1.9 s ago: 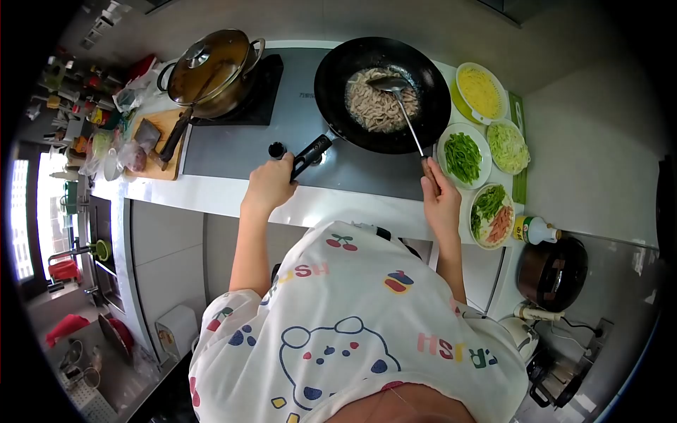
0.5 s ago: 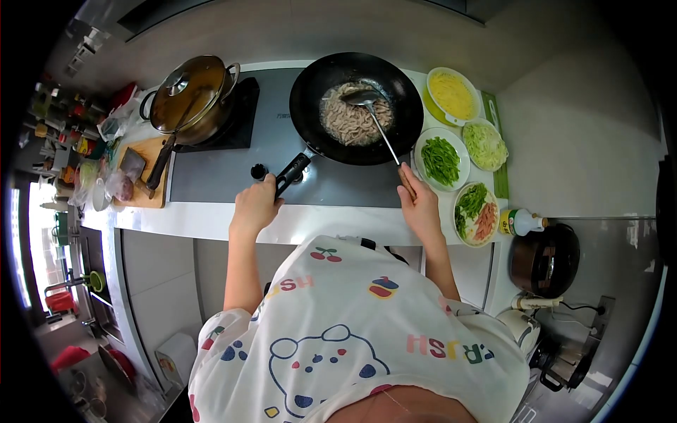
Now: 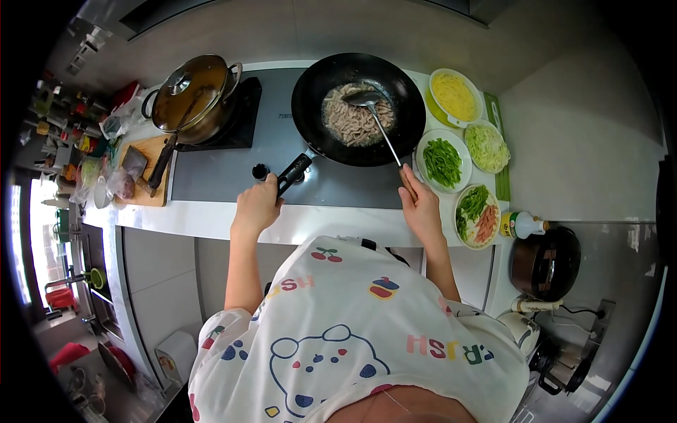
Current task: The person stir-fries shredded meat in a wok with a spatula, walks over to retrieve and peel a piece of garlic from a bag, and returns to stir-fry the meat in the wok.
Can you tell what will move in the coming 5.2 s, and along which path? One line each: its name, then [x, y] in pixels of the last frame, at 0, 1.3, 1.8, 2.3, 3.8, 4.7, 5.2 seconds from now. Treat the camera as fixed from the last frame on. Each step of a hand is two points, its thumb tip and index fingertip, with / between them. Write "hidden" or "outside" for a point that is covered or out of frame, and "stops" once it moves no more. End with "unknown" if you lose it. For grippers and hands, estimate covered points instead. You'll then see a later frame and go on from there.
metal spatula with wooden handle: [384, 134] [383, 134] [383, 134] [383, 134] [384, 135] [407, 167] [383, 128]
right hand: [402, 190]/[406, 165] [401, 190]/[406, 164] [401, 190]/[405, 164] [400, 191]/[405, 165] [400, 191]/[404, 165] [444, 226]/[441, 199] [413, 181]/[412, 155]

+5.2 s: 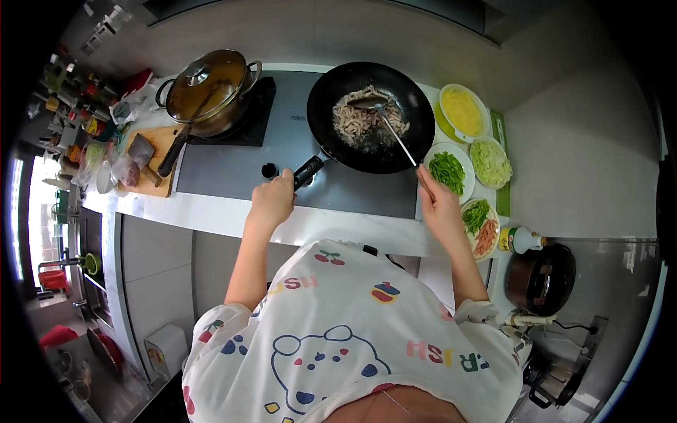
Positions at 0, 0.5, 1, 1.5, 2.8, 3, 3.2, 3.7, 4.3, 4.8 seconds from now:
metal spatula with wooden handle: [396, 136] [416, 164] [407, 156] [402, 155] [424, 153] [416, 134] [416, 131] [402, 150] [393, 159] [397, 177]
right hand: [421, 190]/[422, 165] [445, 224]/[445, 197] [432, 209]/[433, 184] [428, 205]/[426, 180] [451, 204]/[449, 180] [441, 190]/[443, 168] [432, 185]/[436, 164] [425, 203]/[425, 183] [421, 214]/[420, 193] [434, 232]/[430, 209]

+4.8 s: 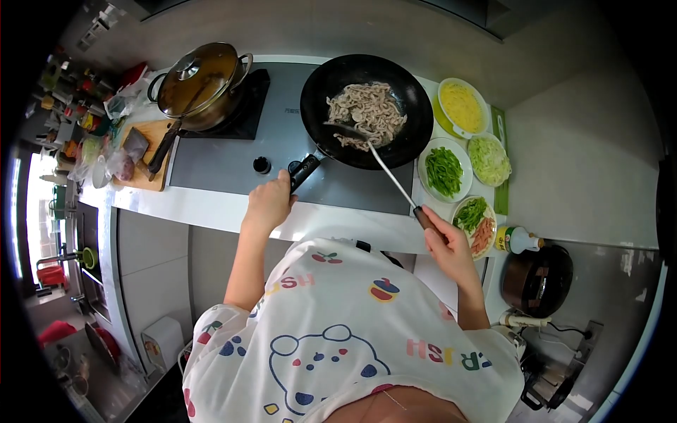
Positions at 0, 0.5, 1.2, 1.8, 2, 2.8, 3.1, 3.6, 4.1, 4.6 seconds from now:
metal spatula with wooden handle: [389, 174] [401, 178] [422, 133] [424, 163] [410, 153] [398, 152] [378, 131] [394, 141] [408, 147] [397, 155]
right hand: [426, 233]/[423, 208] [438, 235]/[437, 211] [448, 193]/[450, 169] [459, 223]/[459, 197] [442, 207]/[440, 184] [438, 205]/[434, 180] [415, 185]/[409, 161] [424, 194]/[423, 170] [433, 199]/[434, 175] [424, 211]/[423, 187]

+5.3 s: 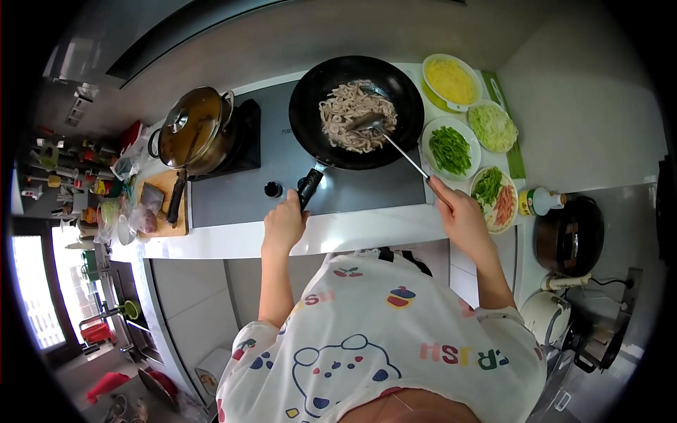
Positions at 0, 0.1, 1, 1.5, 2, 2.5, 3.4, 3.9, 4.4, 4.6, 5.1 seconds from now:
metal spatula with wooden handle: [402, 151] [400, 149] [395, 130] [392, 126] [373, 131] [385, 141] [400, 139] [386, 143] [387, 144] [403, 144] [406, 134]
right hand: [440, 203]/[434, 179] [438, 198]/[432, 174] [424, 173]/[420, 151] [420, 164]/[417, 142] [413, 172]/[401, 150] [433, 187]/[420, 164] [431, 185]/[427, 161] [420, 184]/[411, 160] [425, 189]/[416, 165] [434, 191]/[428, 166] [435, 179]/[432, 155]

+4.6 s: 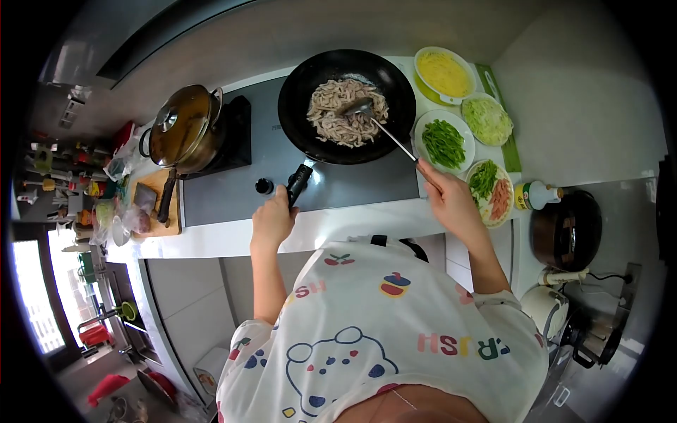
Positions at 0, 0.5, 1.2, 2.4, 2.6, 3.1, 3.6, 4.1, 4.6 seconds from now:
metal spatula with wooden handle: [394, 137] [396, 127] [400, 128] [390, 154] [384, 156] [376, 137] [375, 124] [372, 119] [373, 114]
right hand: [426, 185]/[420, 159] [427, 173]/[424, 147] [436, 178]/[431, 153] [434, 201]/[425, 177] [429, 203]/[418, 178] [419, 182]/[410, 156] [413, 168]/[406, 144] [404, 158]/[397, 134] [404, 157]/[399, 133]

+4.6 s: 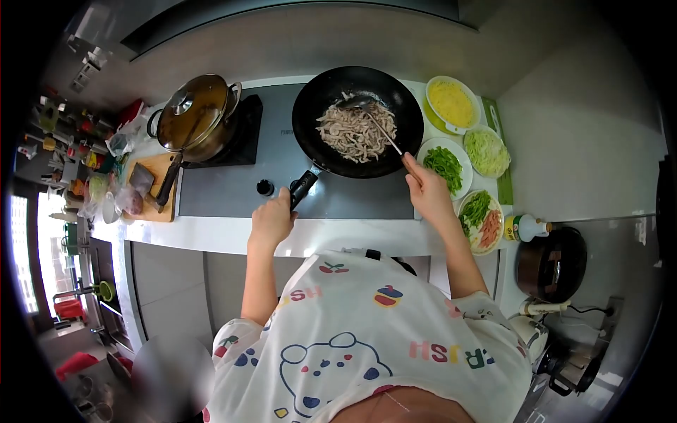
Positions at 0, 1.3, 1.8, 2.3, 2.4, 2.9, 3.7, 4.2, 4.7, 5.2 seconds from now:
metal spatula with wooden handle: [385, 133] [404, 151] [397, 155] [375, 164] [377, 162] [392, 159] [413, 172] [417, 179] [423, 187] [399, 166]
right hand: [408, 177]/[406, 154] [427, 198]/[427, 173] [426, 206]/[424, 181] [411, 215]/[405, 189] [413, 212]/[406, 187] [422, 210]/[421, 184] [448, 225]/[445, 200] [457, 229]/[452, 206] [465, 234]/[458, 209] [436, 211]/[430, 188]

